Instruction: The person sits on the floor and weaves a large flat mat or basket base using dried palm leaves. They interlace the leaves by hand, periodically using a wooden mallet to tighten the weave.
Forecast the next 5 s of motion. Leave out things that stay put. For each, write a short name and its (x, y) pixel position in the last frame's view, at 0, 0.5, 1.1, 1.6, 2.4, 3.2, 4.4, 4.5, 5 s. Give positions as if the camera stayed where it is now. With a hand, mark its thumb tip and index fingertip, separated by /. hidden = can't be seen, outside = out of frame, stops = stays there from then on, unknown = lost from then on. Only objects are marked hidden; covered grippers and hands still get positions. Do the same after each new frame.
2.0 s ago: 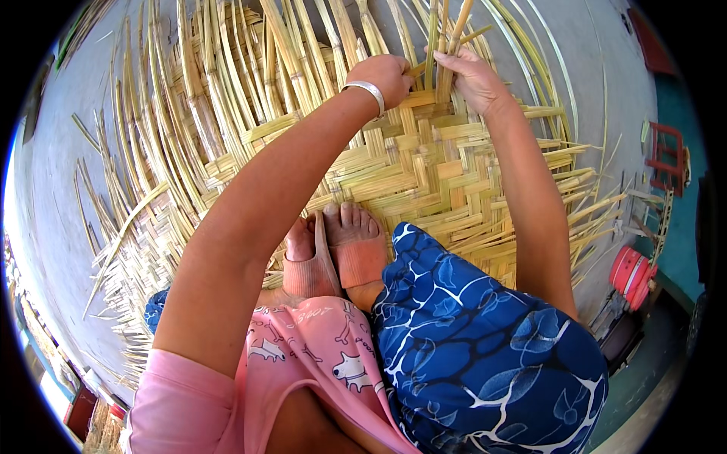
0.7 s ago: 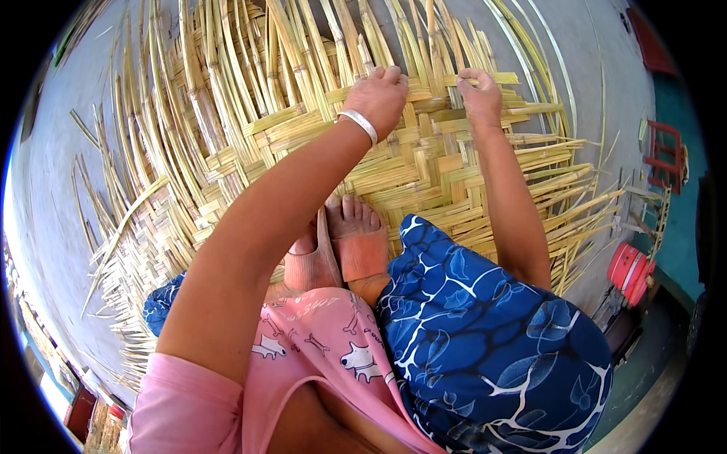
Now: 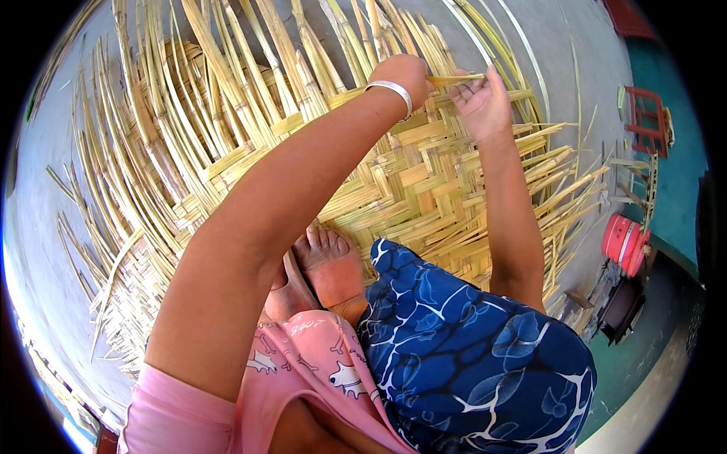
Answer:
flat yellow-green leaf strip: (443, 79) (426, 50) (431, 50) (430, 48) (424, 45) (410, 82) (218, 177) stops
long yellow leaf strip: (117, 261) (117, 261) (117, 261) (117, 261) (117, 261) (117, 261) (115, 273) (98, 270) (102, 275)
left hand: (430, 86)/(417, 82) (427, 66)/(414, 71) (432, 67)/(418, 70) (432, 67)/(417, 71) (425, 64)/(412, 67) (393, 74)/(398, 68) (113, 252)/(118, 244) (105, 256)/(108, 252) (96, 275)/(98, 270)
right hand: (491, 68)/(481, 81) (434, 63)/(430, 48) (444, 60)/(429, 48) (432, 62)/(423, 54) (434, 56)/(428, 50) (424, 69)/(440, 48) (298, 159)/(274, 132) (286, 175)/(258, 152) (294, 172)/(268, 154)

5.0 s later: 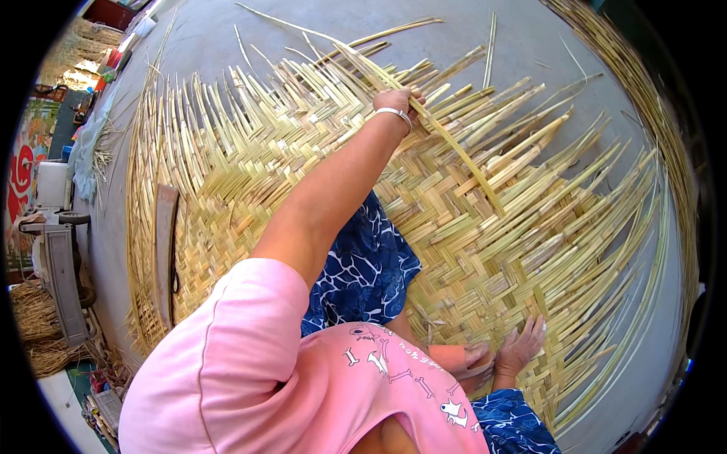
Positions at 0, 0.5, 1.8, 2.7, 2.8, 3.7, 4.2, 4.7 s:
long yellow leaf strip: (403, 93) (372, 56) (457, 242) (441, 123) (433, 115) (461, 140) stops
long pale leaf strip: hidden hidden hidden (485, 192) (481, 185) (405, 204) (402, 217) (420, 224)
left hand: (407, 85)/(410, 89) (342, 28)/(346, 27) (600, 318)/(597, 312) (392, 69)/(411, 75) (406, 113)/(449, 134) (394, 196)/(380, 179) (393, 188)/(380, 175) (461, 172)/(460, 168)
right hand: (517, 331)/(533, 316) (520, 328)/(535, 314) (636, 366)/(631, 340) (483, 317)/(485, 310) (481, 314)/(482, 308) (502, 325)/(502, 317) (517, 359)/(528, 338) (514, 240)/(519, 218)

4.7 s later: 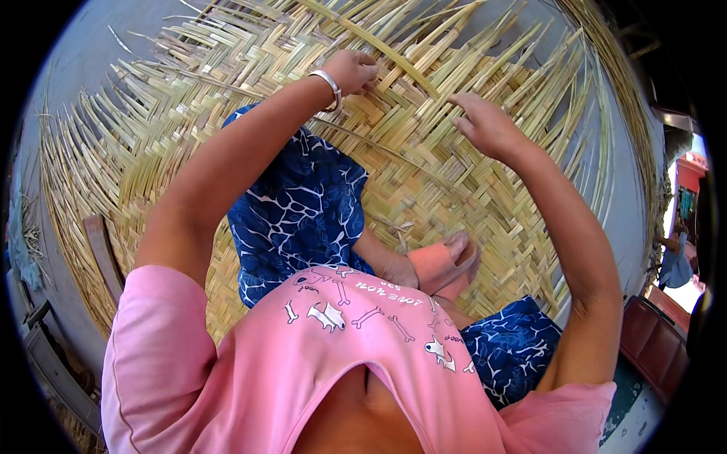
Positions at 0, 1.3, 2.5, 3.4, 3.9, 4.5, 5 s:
long yellow leaf strip: (366, 36) (480, 45) (483, 58) (481, 56) (471, 57) (370, 54) (365, 53)
left hand: (376, 70)/(373, 69) (452, 73)/(439, 72) (426, 62)/(415, 51) (454, 69)/(436, 68) (444, 71)/(426, 63) (372, 45)/(376, 42) (366, 46)/(371, 41)
right hand: (456, 120)/(453, 99) (450, 91)/(453, 101) (447, 90)/(448, 101) (447, 90)/(450, 103) (436, 86)/(438, 90) (432, 96)/(430, 90) (420, 99)/(421, 96)

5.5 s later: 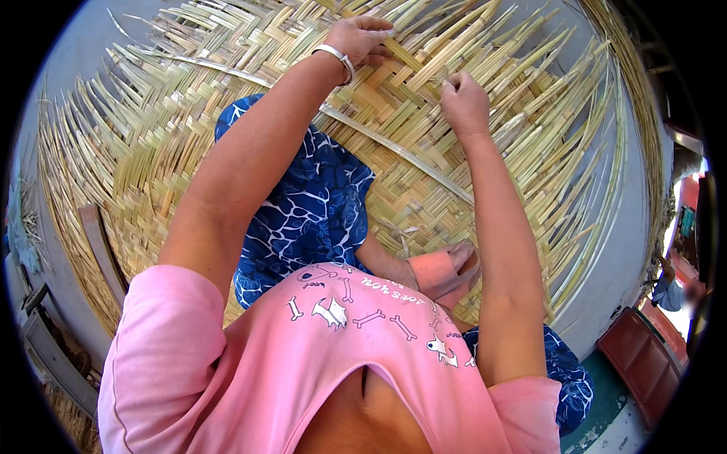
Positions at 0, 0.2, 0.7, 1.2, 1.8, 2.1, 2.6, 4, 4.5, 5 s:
long yellow leaf strip: (389, 43) (389, 43) (365, 24) (356, 19) (374, 10) (416, 0) (451, 9) (465, 24) (418, 15) (348, 15)
left hand: (386, 32)/(391, 28) (386, 30)/(389, 25) (344, 6)/(342, 9) (341, 4)/(341, 7) outside (388, 12)/(391, 8) (428, 36)/(397, 28) (410, 45)/(399, 30) (401, 30)/(403, 26) (345, 8)/(349, 5)
right hand: (447, 83)/(449, 88) (466, 86)/(465, 87) (424, 110)/(435, 93) (420, 113)/(429, 102) (398, 51)/(407, 54) (408, 48)/(413, 59) (419, 52)/(418, 64) (425, 52)/(422, 59) (404, 56)/(409, 49) (414, 66)/(415, 53)

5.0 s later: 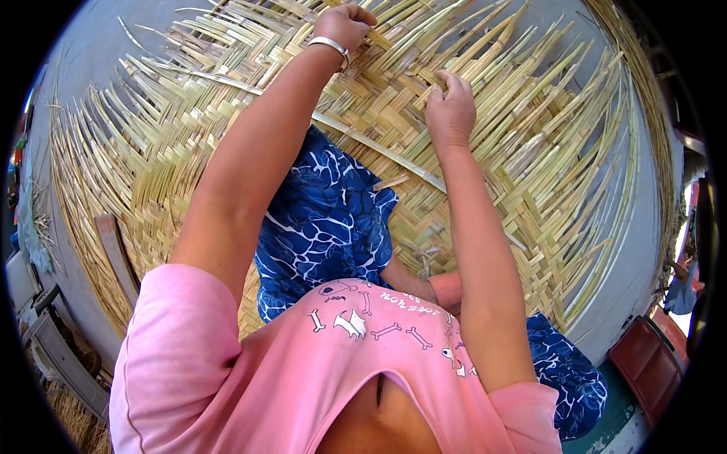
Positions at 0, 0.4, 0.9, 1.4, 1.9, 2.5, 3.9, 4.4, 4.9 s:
long yellow leaf strip: (369, 32) (360, 30) (331, 9) outside outside outside outside outside outside
left hand: (366, 24)/(369, 21) (360, 19)/(360, 15) outside (369, 8)/(377, 3) (394, 20)/(375, 17) (393, 24)/(380, 19) outside outside outside/(313, 1)
right hand: (437, 87)/(437, 73) (433, 109)/(427, 92) (377, 45)/(385, 37) (388, 33)/(394, 40) (393, 34)/(397, 38) (392, 38)/(399, 44) (392, 41)/(399, 41) (388, 39)/(393, 37) (385, 51)/(385, 40)

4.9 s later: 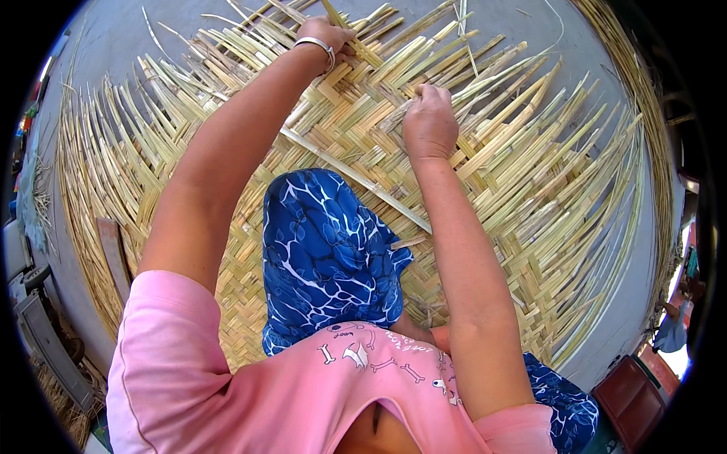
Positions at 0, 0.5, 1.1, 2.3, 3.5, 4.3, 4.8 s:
long yellow leaf strip: (343, 28) (343, 34) (372, 30) (346, 47) (316, 39) stops
long pale leaf strip: (327, 158) (327, 158) (327, 158) (327, 158) (389, 140) (371, 125) (403, 219)
left hand: (354, 31)/(346, 31) (348, 38)/(334, 39) (376, 50)/(370, 41) (375, 47)/(357, 37) (439, 200)/(432, 195) (316, 79)/(305, 79) (305, 30)/(298, 30)
right hand: (416, 101)/(417, 89) (409, 168)/(421, 141) (431, 164)/(448, 144) (445, 165)/(453, 141) (469, 257)/(464, 258) (505, 294)/(505, 299) (489, 293)/(494, 292)

